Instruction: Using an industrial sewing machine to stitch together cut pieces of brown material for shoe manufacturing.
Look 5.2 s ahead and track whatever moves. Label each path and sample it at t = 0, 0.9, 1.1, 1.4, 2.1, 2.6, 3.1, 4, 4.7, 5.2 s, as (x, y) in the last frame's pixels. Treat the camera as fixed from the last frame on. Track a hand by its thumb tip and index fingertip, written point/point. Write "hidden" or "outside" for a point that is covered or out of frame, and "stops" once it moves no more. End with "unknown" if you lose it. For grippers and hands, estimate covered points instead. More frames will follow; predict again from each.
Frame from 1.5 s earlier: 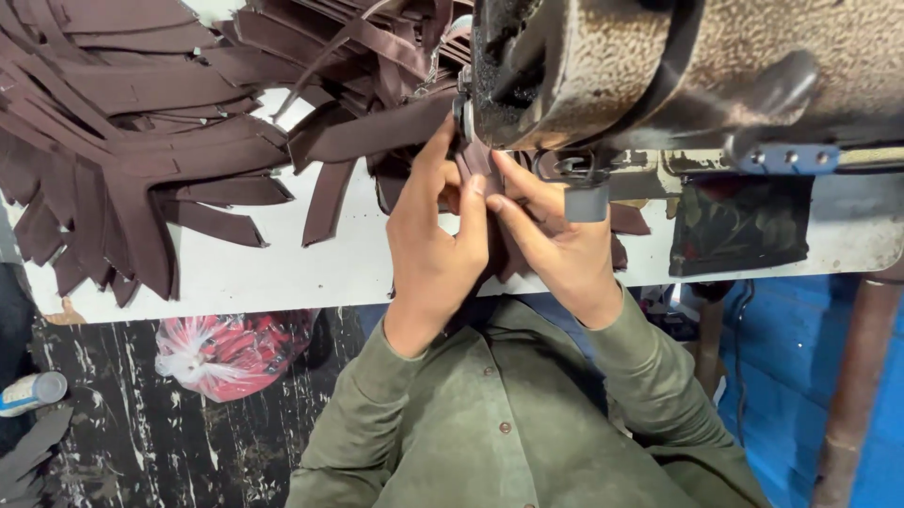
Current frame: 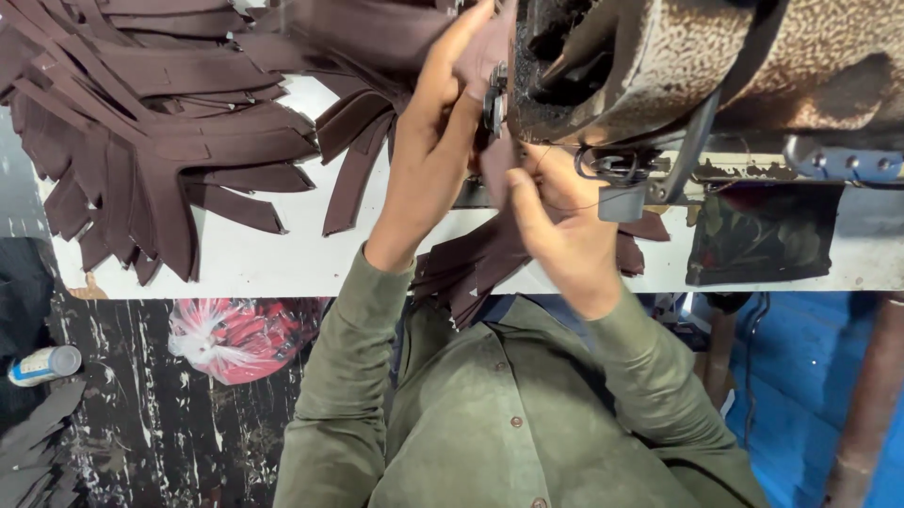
brown Y-shaped shoe strap piece: (487, 85) (460, 89) (470, 70) (466, 86) (502, 131) (503, 126) (512, 103) (503, 179) (504, 159) (499, 121)
left hand: (480, 89)/(479, 17) (491, 169)/(478, 129) (475, 85)/(453, 10) (462, 146)/(467, 122) (477, 159)/(481, 117) (479, 164)/(475, 121) (485, 179)/(485, 143) (489, 160)/(478, 108) (487, 136)/(481, 99) (490, 159)/(477, 108)
right hand: (517, 180)/(522, 132) (576, 152)/(556, 120) (553, 165)/(550, 138) (500, 214)/(526, 156) (506, 210)/(522, 150) (558, 170)/(607, 138) (585, 218)/(586, 196) (524, 240)/(524, 202) (527, 182)/(530, 139) (517, 211)/(528, 149)

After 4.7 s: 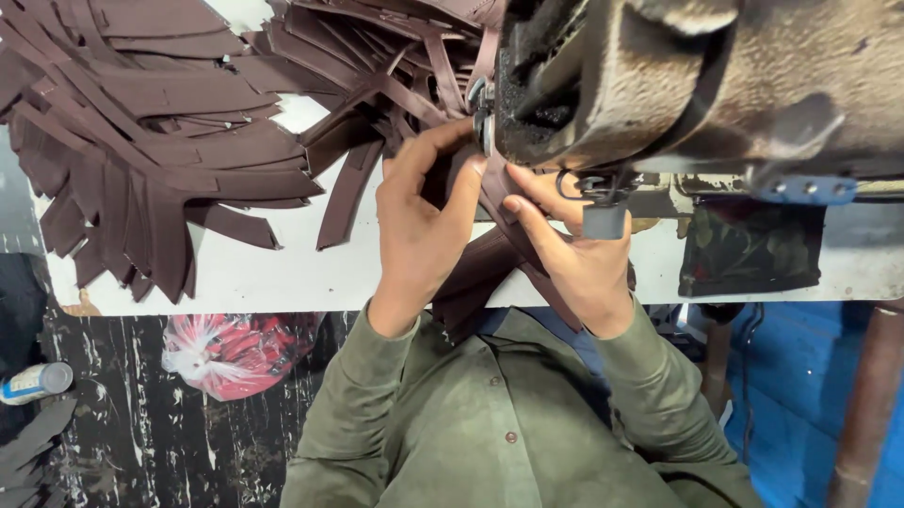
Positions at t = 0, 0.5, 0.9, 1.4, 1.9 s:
brown Y-shaped shoe strap piece: (494, 183) (490, 147) (489, 116) (489, 118) (436, 126)
left hand: (477, 162)/(471, 128) (481, 184)/(468, 136) (469, 135)/(480, 103) (473, 118)/(500, 90) (468, 159)/(462, 128)
right hand: (518, 205)/(520, 165) (509, 232)/(518, 173) (493, 213)/(498, 183) (499, 194)/(505, 189) (536, 182)/(530, 157)

